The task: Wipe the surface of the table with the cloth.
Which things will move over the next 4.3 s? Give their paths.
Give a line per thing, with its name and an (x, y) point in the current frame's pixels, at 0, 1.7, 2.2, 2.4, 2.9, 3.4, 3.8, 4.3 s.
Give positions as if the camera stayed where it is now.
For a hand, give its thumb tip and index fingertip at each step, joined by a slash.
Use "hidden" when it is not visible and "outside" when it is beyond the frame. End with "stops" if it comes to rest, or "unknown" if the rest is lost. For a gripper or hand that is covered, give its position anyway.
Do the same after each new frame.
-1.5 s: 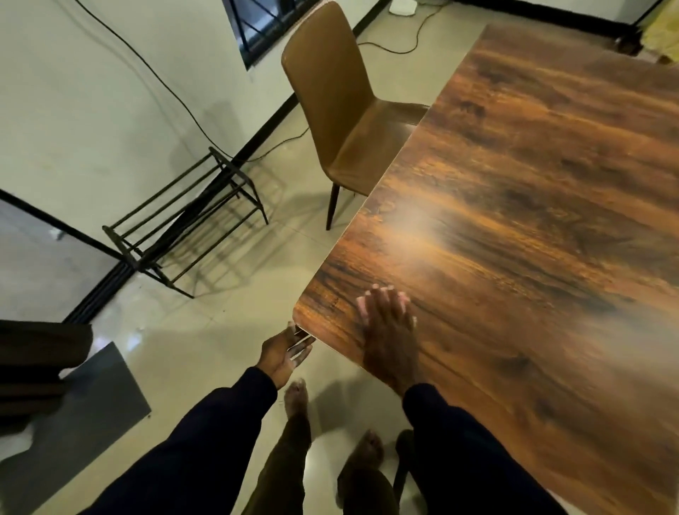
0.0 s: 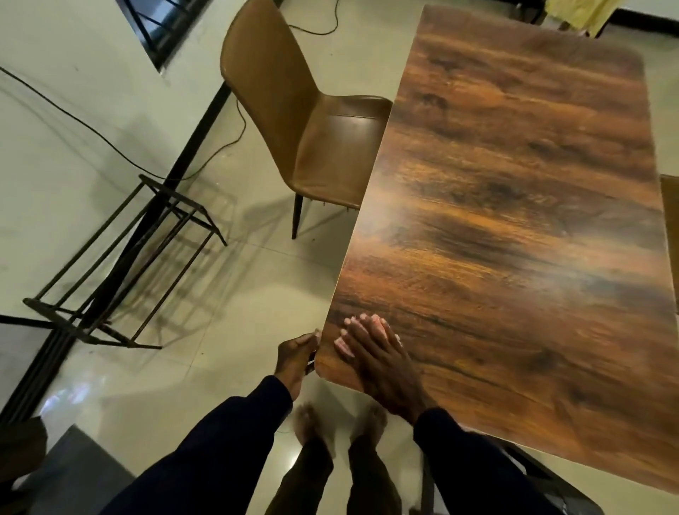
red and white checked cloth: (367, 338) (501, 317) (445, 299) (424, 292) (373, 276) (353, 298) (391, 318) (390, 350)
left hand: (323, 334)/(329, 341) (334, 301)/(338, 303) (340, 294)/(342, 291) (345, 294)/(353, 288) (340, 294)/(342, 290) (309, 349)/(320, 345) (304, 357)/(315, 353) (297, 365)/(307, 362)
right hand: (350, 371)/(345, 333) (485, 320)/(484, 297) unknown

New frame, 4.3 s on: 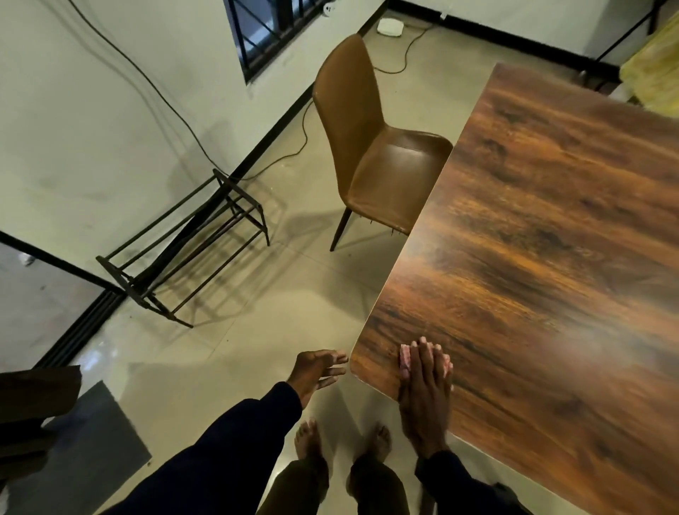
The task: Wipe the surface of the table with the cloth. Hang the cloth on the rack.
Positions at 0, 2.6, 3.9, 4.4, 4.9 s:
red and white checked cloth: (423, 363) (454, 401) (258, 268) (172, 209) (116, 162)
left hand: (336, 357)/(344, 357) (360, 368)/(364, 368) (218, 282)/(223, 268) (158, 217)/(158, 203) (79, 141)/(89, 139)
right hand: (408, 371)/(414, 349) (427, 441)/(446, 396) (280, 268)/(269, 259) (185, 233)/(171, 198) (146, 167)/(139, 163)

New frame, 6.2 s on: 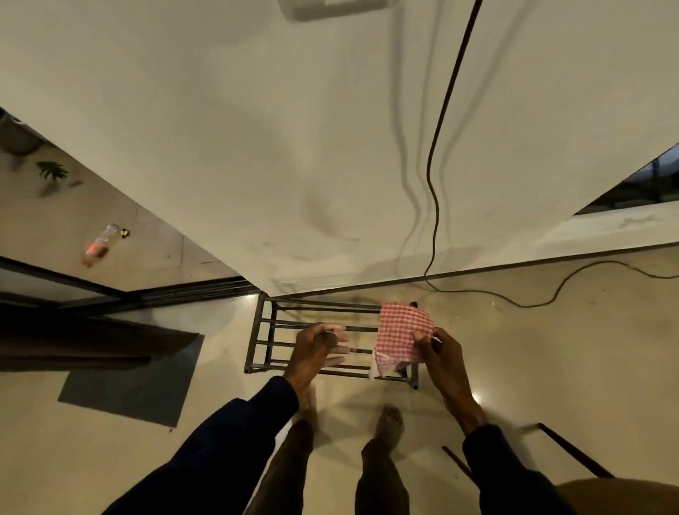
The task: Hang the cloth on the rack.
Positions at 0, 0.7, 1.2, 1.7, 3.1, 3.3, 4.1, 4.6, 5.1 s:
red and white checked cloth: (401, 337) (374, 342) (378, 337) (370, 334) (366, 329) (367, 330) (364, 331) (369, 327) (369, 328)
left hand: (338, 332)/(342, 330) (287, 345)/(293, 344) (285, 350)/(292, 350) (285, 354)/(291, 355) (288, 362)/(292, 362) (286, 361)/(292, 361) (272, 354)/(278, 353) (265, 355)/(272, 355) (278, 355)/(283, 355)
right hand: (417, 333)/(413, 331) (380, 341)/(388, 335) (383, 343)/(389, 336) (383, 328)/(382, 330) (367, 339)/(374, 322) (368, 339)/(376, 323) (368, 333)/(373, 309) (375, 337)/(376, 320) (373, 337)/(377, 316)

